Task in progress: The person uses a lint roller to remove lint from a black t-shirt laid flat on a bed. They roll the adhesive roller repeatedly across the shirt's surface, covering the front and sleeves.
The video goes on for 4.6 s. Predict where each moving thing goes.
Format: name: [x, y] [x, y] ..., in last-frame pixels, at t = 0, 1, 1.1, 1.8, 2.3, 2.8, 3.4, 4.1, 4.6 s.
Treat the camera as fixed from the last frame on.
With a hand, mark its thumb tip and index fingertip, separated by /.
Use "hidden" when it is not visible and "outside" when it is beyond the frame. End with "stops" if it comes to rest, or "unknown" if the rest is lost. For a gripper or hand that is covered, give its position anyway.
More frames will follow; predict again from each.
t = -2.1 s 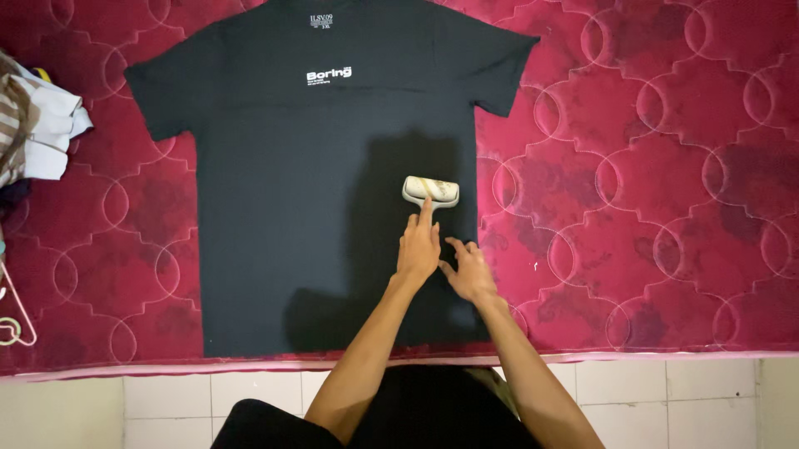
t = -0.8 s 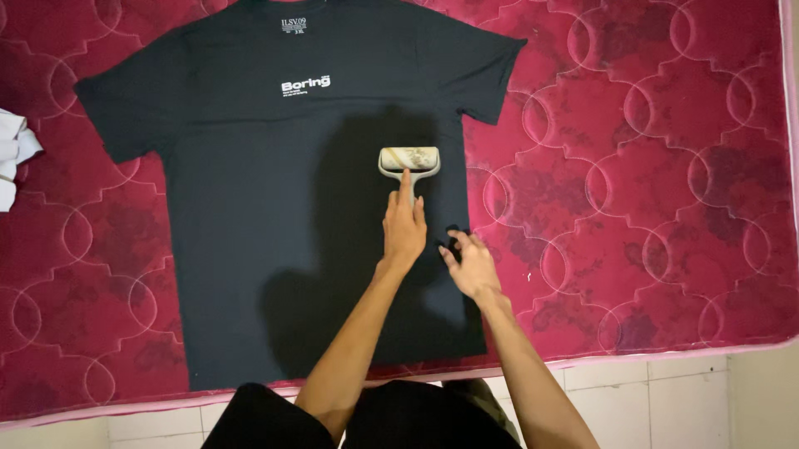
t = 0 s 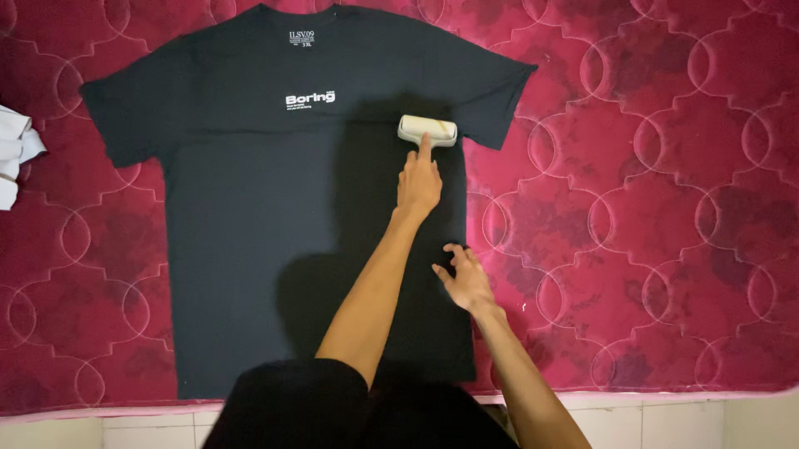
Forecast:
white lint roller: [427, 135] [427, 154] [430, 148] [435, 139] [437, 158] [433, 173] [433, 142] [437, 177] [432, 200]
left hand: [434, 164]/[424, 133] [437, 186]/[424, 156] [439, 182]/[425, 152] [443, 174]/[432, 147] [446, 196]/[434, 164] [440, 211]/[428, 183] [442, 179]/[432, 149] [445, 213]/[434, 183] [441, 238]/[428, 209]
right hand: [437, 268]/[448, 248] [481, 153]/[493, 131] [479, 142]/[493, 120] [473, 112]/[481, 113] [468, 114]/[480, 115] [471, 109]/[477, 104] [458, 125]/[447, 131] [453, 127]/[453, 127] [450, 127]/[449, 130]

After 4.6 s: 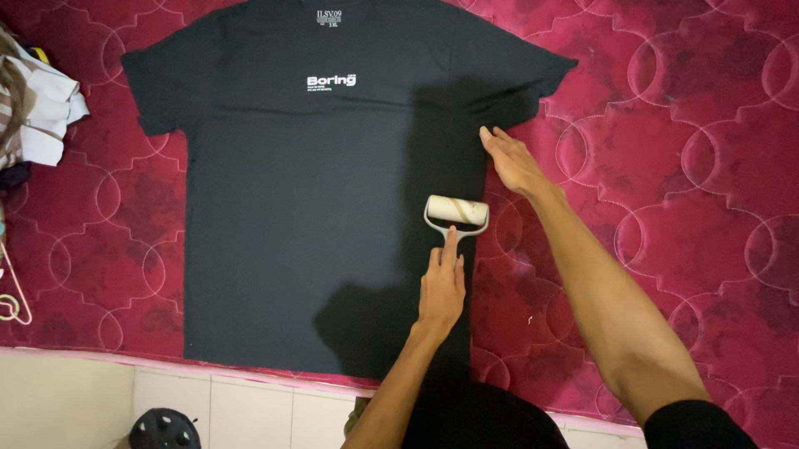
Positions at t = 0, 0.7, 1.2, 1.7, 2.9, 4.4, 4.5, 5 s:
white lint roller: [456, 217] [460, 173] [451, 220] [445, 230] [455, 263] [445, 268] [445, 275] [436, 278]
left hand: [460, 260]/[450, 227] [464, 214]/[455, 181] [454, 263]/[447, 231] [451, 271]/[441, 239] [457, 306]/[451, 273] [446, 311]/[443, 279] [446, 317]/[443, 286] [439, 320]/[432, 288]
right hand: [488, 135]/[489, 133] [489, 136]/[487, 131] [485, 135]/[488, 133] [472, 177]/[469, 164] [471, 170]/[475, 161] [465, 194]/[463, 185] [462, 195]/[462, 187] [501, 240]/[499, 232]

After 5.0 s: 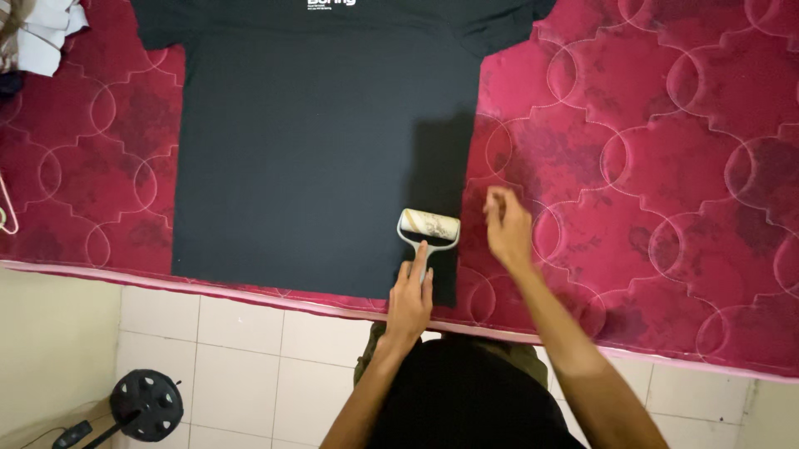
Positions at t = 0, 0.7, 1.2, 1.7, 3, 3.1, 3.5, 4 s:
white lint roller: [428, 231] [439, 203] [452, 152] [450, 136] [438, 228] [437, 238] [430, 265] [413, 268]
left hand: [429, 272]/[424, 241] [439, 239]/[433, 207] [452, 186]/[450, 156] [450, 176]/[446, 140] [440, 270]/[436, 237] [439, 279]/[435, 247] [430, 306]/[427, 274] [413, 312]/[405, 279]
right hand: [492, 200]/[491, 192] [443, 277]/[449, 265] [443, 276]/[449, 265] [442, 280]/[446, 262] [457, 193]/[457, 184] [457, 192]/[457, 184] [456, 196]/[455, 183] [453, 288]/[456, 281]

